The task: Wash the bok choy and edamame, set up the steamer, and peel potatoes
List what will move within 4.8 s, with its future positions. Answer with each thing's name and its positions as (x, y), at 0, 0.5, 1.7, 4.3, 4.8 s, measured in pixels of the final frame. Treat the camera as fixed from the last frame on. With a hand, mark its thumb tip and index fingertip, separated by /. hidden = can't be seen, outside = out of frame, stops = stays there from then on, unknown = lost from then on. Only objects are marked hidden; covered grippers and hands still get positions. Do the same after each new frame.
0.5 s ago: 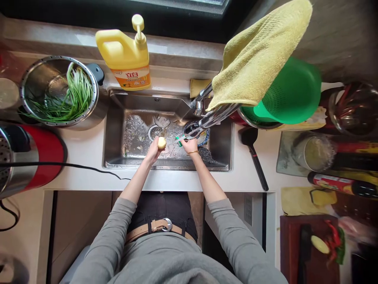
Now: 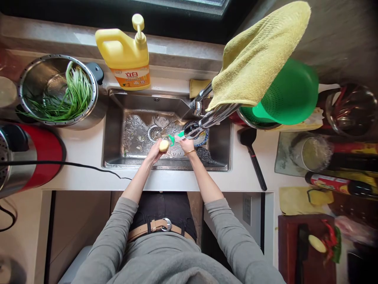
small peeled potato: (164, 145) (163, 144) (157, 141) (163, 141) (164, 140)
green vegetable peeler: (177, 141) (173, 140) (187, 143) (172, 140) (176, 138)
left hand: (161, 137)/(164, 142) (160, 137)/(165, 142) (155, 132)/(158, 139) (156, 135)/(163, 136) (158, 134)/(164, 135)

